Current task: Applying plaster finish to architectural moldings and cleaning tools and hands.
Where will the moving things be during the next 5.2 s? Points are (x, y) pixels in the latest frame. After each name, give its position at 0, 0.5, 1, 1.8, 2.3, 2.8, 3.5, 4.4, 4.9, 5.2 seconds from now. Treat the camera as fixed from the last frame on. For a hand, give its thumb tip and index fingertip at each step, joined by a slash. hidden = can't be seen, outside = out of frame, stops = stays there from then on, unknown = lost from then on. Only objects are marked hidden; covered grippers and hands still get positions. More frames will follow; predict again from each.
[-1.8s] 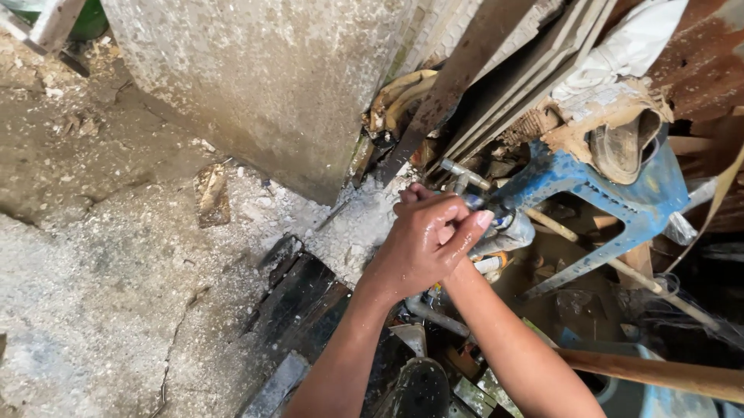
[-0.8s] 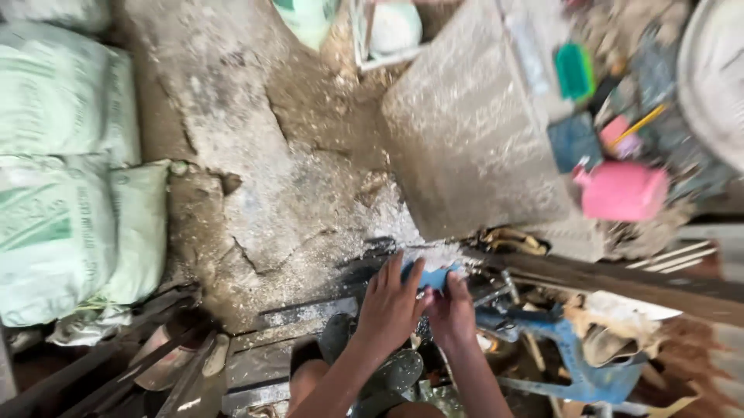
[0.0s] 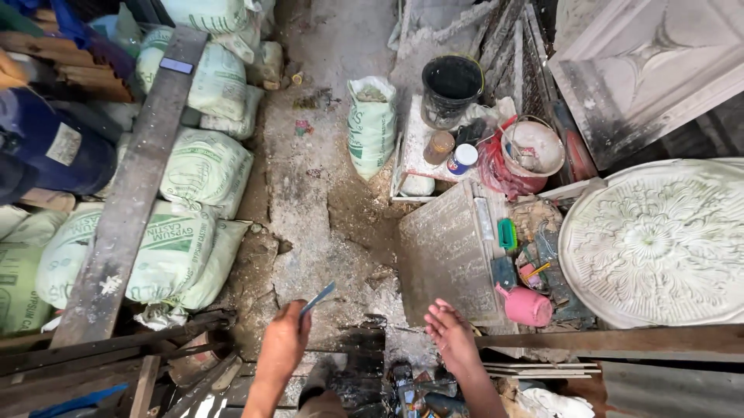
small blue plastic scraper: (316, 300) (238, 284) (216, 214) (245, 36) outside outside outside outside outside outside
left hand: (309, 312)/(305, 306) (238, 276)/(239, 277) (223, 233)/(217, 224) (245, 37)/(249, 45) outside outside outside outside outside outside
right hand: (441, 312)/(438, 304) (451, 290)/(448, 287) (423, 222)/(422, 220) (364, 69)/(362, 68) (376, 15)/(376, 15) outside outside outside outside outside

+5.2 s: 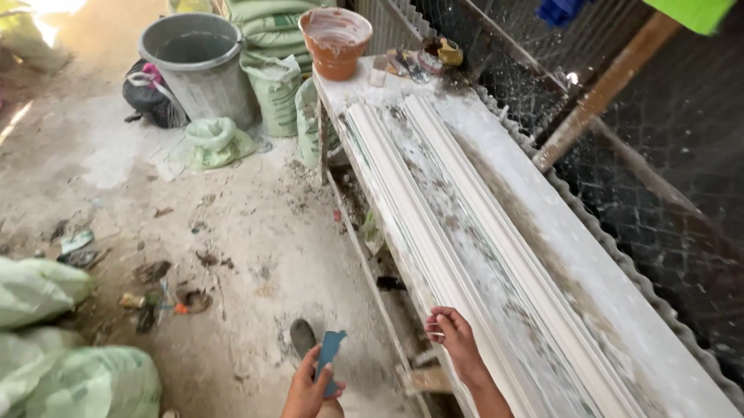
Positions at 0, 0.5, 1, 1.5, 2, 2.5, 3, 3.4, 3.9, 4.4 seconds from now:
small blue plastic scraper: (329, 359) (313, 133) (344, 126) (395, 65) (403, 77) (405, 73) (403, 62) stops
blue printed T-shirt rag: (563, 10) (563, 10) (563, 10) (563, 10) (563, 10) (563, 10) (563, 10) (563, 10) (563, 10) outside
left hand: (328, 362)/(320, 346) (309, 137)/(312, 137) (336, 130)/(338, 135) (393, 69)/(395, 76) (403, 80)/(411, 88) (399, 70)/(409, 81) (398, 61)/(405, 73) (441, 47)/(431, 48) (462, 36)/(468, 43) (460, 4)/(468, 25)
right hand: (441, 315)/(433, 312) (416, 179)/(408, 180) (429, 138)/(426, 137) (438, 127)/(436, 127) (429, 124)/(430, 125) (425, 118)/(423, 120) (423, 103)/(421, 106) (445, 94)/(445, 97) (508, 24)/(536, 22) outside

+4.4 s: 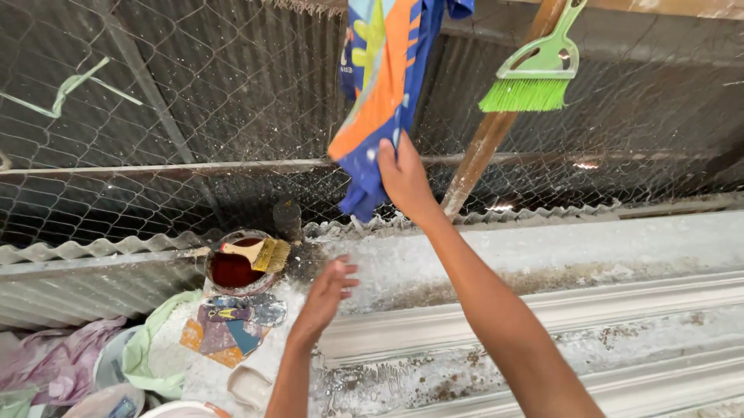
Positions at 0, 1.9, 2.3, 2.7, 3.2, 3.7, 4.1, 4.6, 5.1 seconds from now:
blue printed T-shirt rag: (381, 99) outside outside outside outside outside outside outside outside
right hand: (383, 142)/(381, 129) outside outside outside outside outside unknown

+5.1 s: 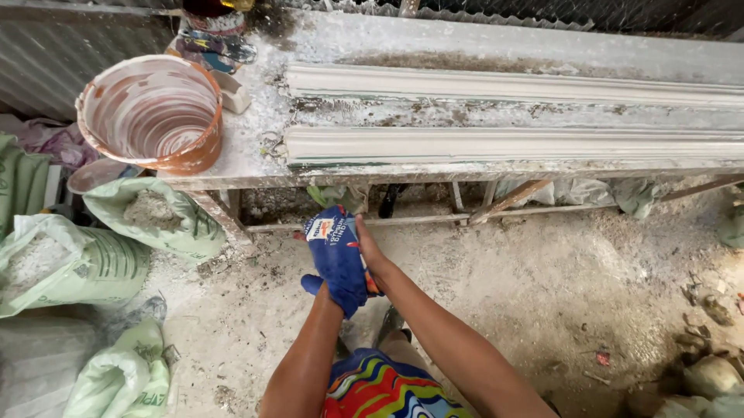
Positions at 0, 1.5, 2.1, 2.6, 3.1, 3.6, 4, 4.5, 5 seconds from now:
blue printed T-shirt rag: (337, 258) (372, 277) (356, 232) (352, 278) (373, 277) (346, 247) (364, 270) (376, 276) (379, 282)
left hand: (361, 226)/(362, 228) (369, 249)/(365, 225) (361, 259)/(355, 234) (362, 263)/(360, 241) (374, 265)/(374, 244) (359, 276)/(361, 255) (386, 284)/(386, 264) (388, 299)/(386, 278) (377, 260)/(378, 240)
right hand: (358, 215)/(330, 232) (387, 232)/(378, 212) (358, 280)/(355, 263) (362, 271)/(358, 248) (385, 205)/(404, 177) (362, 223)/(360, 197) (470, 201)/(462, 156) (464, 212)/(463, 153) (383, 204)/(412, 164)

